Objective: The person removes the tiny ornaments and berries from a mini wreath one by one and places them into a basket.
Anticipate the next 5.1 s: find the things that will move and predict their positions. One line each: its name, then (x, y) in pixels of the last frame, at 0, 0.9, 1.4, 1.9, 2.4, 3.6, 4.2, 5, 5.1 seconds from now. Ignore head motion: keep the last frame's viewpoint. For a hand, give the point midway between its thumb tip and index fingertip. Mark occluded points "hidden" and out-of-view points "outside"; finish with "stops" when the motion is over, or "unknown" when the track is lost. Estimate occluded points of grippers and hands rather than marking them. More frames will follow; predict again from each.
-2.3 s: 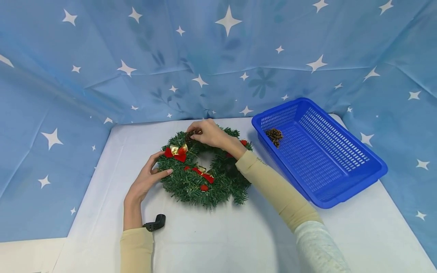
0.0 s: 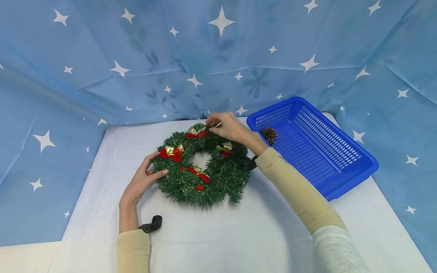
small brown pine cone: (211, 130) (225, 127) (240, 124) (254, 122) (266, 125) (285, 133) (286, 136) (278, 139) (278, 139)
right hand: (211, 127) (227, 122) (244, 119) (259, 117) (272, 119) (291, 127) (290, 131) (282, 135) (282, 135)

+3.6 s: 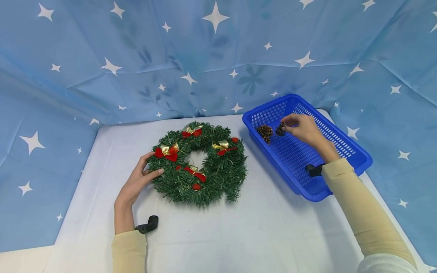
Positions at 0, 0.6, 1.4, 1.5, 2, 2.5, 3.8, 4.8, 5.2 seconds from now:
small brown pine cone: (281, 130) (281, 134) (273, 136) stops
right hand: (286, 124) (285, 129) (278, 132) (278, 133) (279, 133) (281, 132) (277, 128) (264, 131) (258, 130)

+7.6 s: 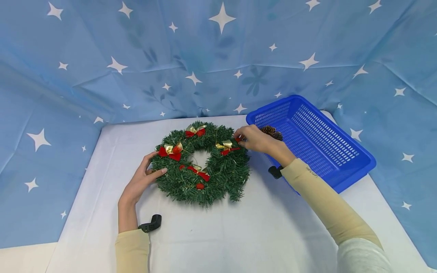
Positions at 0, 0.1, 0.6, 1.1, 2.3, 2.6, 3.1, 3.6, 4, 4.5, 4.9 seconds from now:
small red berry ornament: (239, 140) (239, 140) (239, 138) (242, 136) (253, 130) (257, 129) (267, 132) (272, 138) (275, 144) (277, 147) hidden
right hand: (239, 141) (239, 141) (239, 140) (243, 138) (255, 133) (259, 131) (269, 133) (273, 140) (276, 146) (280, 149) (281, 149)

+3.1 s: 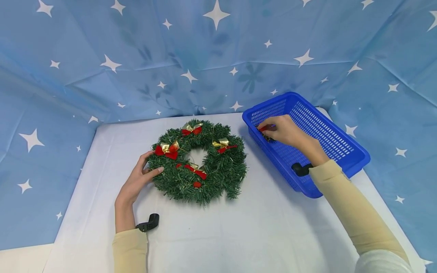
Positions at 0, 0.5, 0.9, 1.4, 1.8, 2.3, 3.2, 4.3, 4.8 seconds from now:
small red berry ornament: (263, 129) (268, 136) (271, 141) (274, 144) hidden hidden hidden hidden hidden
right hand: (265, 131) (269, 138) (272, 143) (277, 146) (277, 146) (277, 146) (275, 146) (278, 139) (271, 141)

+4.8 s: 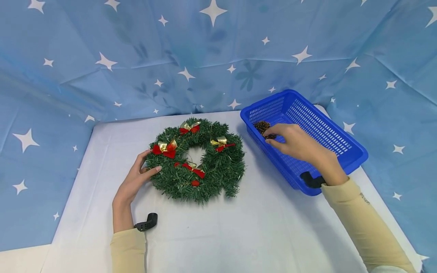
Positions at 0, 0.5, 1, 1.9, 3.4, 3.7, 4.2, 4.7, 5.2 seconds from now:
right hand: (269, 139) (260, 143) (247, 143) (222, 151) (198, 178) (194, 184) stops

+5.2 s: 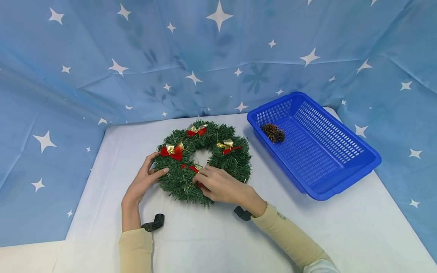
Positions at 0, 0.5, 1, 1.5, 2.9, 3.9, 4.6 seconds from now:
small red berry ornament: (200, 184) (201, 182) (203, 177) (202, 174) (221, 161) (243, 154) (262, 146)
right hand: (200, 187) (199, 181) (202, 179) (203, 177) (221, 163) (243, 154) (262, 145)

